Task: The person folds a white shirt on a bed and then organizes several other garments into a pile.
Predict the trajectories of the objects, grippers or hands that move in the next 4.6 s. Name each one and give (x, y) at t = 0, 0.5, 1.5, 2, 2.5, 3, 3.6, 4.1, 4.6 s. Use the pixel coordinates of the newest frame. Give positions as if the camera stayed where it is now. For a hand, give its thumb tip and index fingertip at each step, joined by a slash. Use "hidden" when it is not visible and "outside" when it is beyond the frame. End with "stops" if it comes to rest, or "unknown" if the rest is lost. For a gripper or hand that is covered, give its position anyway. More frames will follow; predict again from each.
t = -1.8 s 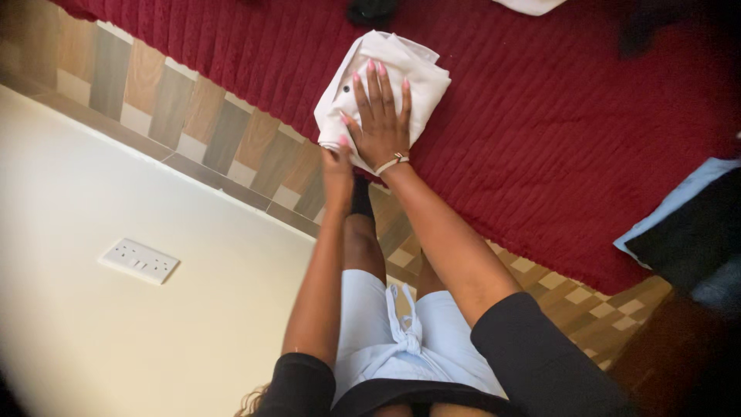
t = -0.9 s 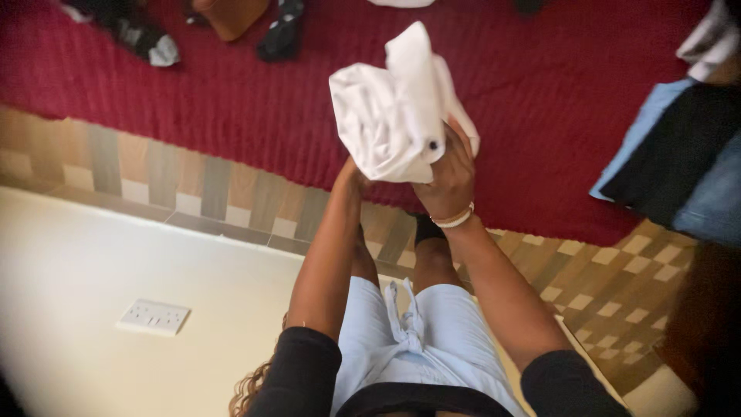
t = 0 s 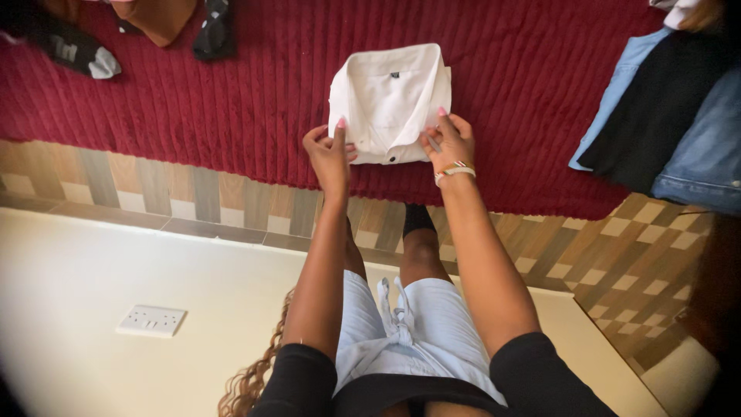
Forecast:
left hand: (342, 121)/(326, 126) (366, 136)/(326, 115) (381, 119)/(376, 116) (387, 116)/(387, 114) (391, 121)/(387, 113) (398, 126)/(390, 117) (396, 124)/(388, 115) (385, 119)/(380, 115) (385, 116)/(381, 114)
right hand: (446, 111)/(446, 116) (410, 126)/(413, 126) (395, 124)/(395, 121) (398, 121)/(390, 121) (405, 116)/(397, 111) (401, 115)/(390, 119) (400, 116)/(392, 117) (394, 128)/(383, 124) (396, 113)/(383, 122)

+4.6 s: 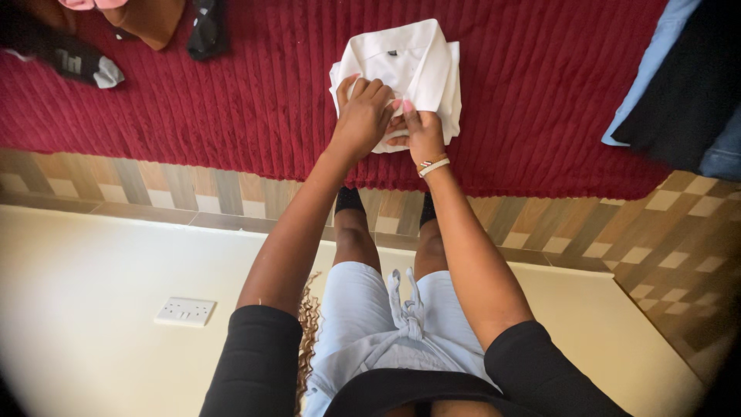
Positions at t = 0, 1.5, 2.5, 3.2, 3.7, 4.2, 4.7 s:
left hand: (393, 105)/(388, 103) (393, 113)/(388, 113) (378, 108)/(380, 99) (383, 104)/(379, 90) (396, 106)/(388, 92) (389, 104)/(396, 84) (387, 104)/(396, 79)
right hand: (405, 101)/(393, 111) (427, 105)/(393, 115) (418, 112)/(410, 116) (391, 108)/(392, 119) (402, 105)/(400, 113) stops

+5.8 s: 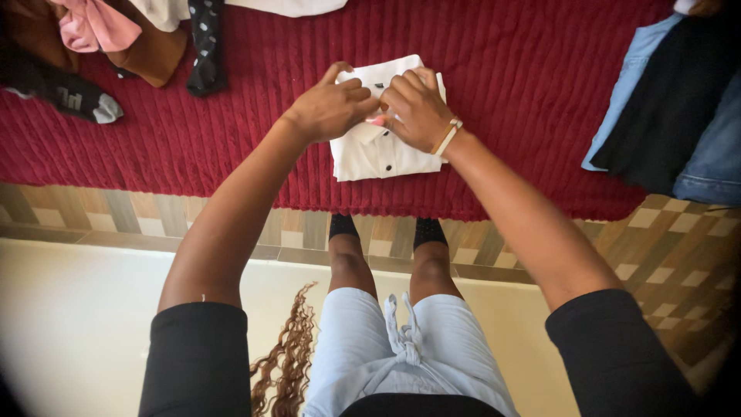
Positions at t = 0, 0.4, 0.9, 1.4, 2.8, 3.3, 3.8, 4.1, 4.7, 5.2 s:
white collared shirt with black buttons: (388, 120) (385, 116) (385, 119) (391, 130) outside outside outside stops
white long-sleeved top: (284, 7) (284, 7) (284, 7) (284, 7) (284, 7) (284, 7) (284, 7) (284, 7) (284, 7) outside
left hand: (369, 117)/(370, 107) (357, 94)/(357, 75) (347, 128)/(328, 130) (353, 123)/(352, 130) outside outside (465, 115)/(470, 122) (414, 152)/(418, 148) (225, 126)/(238, 125) (212, 114)/(236, 108)
right hand: (373, 122)/(384, 110) (387, 124)/(400, 109) (410, 126)/(433, 88) (421, 116)/(417, 122) outside outside (568, 55)/(580, 32) (418, 133)/(412, 134) outside outside

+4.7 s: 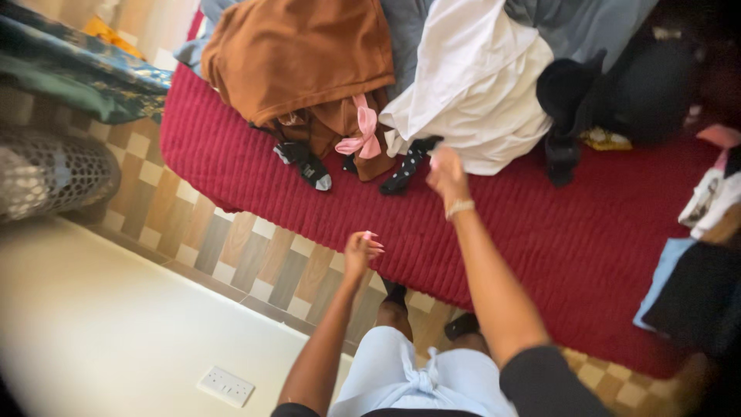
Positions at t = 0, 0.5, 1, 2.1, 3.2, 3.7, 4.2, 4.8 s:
white long-sleeved top: (475, 90) (454, 96) (420, 115) (552, 211) (620, 339) (596, 328) (545, 264) (529, 264)
left hand: (368, 233)/(374, 235) (379, 224)/(392, 226) (448, 163)/(455, 155) (550, 178)/(568, 143) (552, 317)/(561, 269) (609, 348)/(686, 264) (558, 252)/(565, 220) (522, 219)/(526, 202)
right hand: (433, 160)/(441, 146) (476, 124)/(454, 112) (514, 256)/(492, 239) (663, 276)/(659, 240) outside outside (656, 244)/(644, 213) (593, 267)/(603, 236)

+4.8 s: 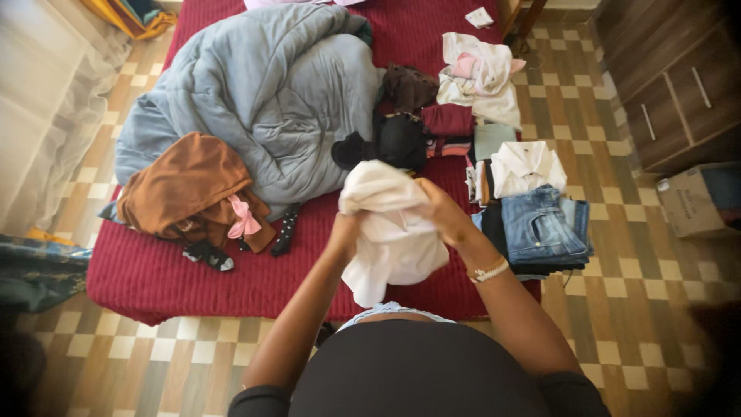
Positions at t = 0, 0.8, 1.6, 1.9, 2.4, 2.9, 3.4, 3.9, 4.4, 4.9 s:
left hand: (372, 207)/(373, 199) (385, 223)/(389, 212) (390, 227)/(391, 209) (372, 215)/(378, 207) (366, 213)/(372, 205) (368, 217)/(372, 210) (371, 217)/(374, 207) (380, 214)/(381, 200) (378, 226)/(383, 222) (378, 227)/(394, 215)
right hand: (409, 205)/(405, 187) (423, 202)/(407, 198) (426, 204)/(422, 194) (407, 227)/(410, 211) (407, 219)/(411, 202) (401, 217)/(407, 201) (400, 215)/(408, 196) (415, 211)/(419, 201) (428, 209)/(400, 206) (408, 212)/(398, 205)

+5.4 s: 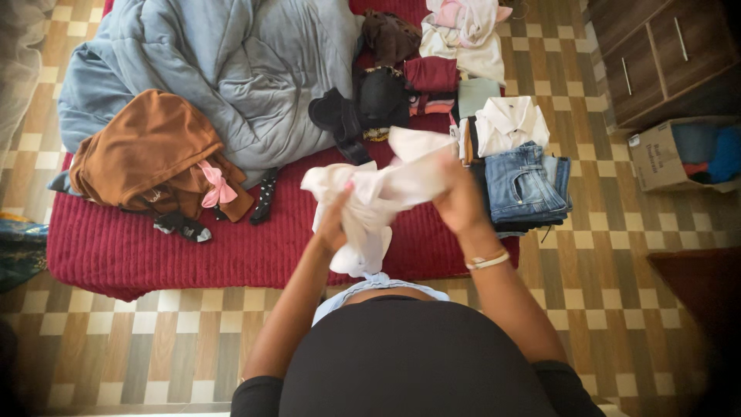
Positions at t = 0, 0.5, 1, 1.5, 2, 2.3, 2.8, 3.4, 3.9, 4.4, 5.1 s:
white long-sleeved top: (368, 199) (332, 198) (331, 194) (355, 204) (440, 160) (427, 196) (386, 201) (383, 203) (380, 200) (379, 205) (385, 196)
left hand: (348, 184)/(368, 181) (271, 179)/(273, 173) (229, 172)/(229, 171) (347, 178)/(355, 138) (340, 215)/(343, 199) (349, 199)/(368, 196) (380, 179)/(379, 144) (356, 189)/(350, 167) (354, 183)/(346, 170) (361, 189)/(366, 177) (356, 186)/(349, 174)
right hand: (450, 156)/(431, 150) (578, 132)/(564, 125) (658, 140)/(640, 122) (371, 175)/(377, 140) (540, 77)/(563, 54) (569, 90)/(572, 76) (384, 168)/(388, 141) (384, 173)/(380, 157) (389, 174)/(384, 167) (385, 181)/(386, 166) (390, 175)/(385, 155)

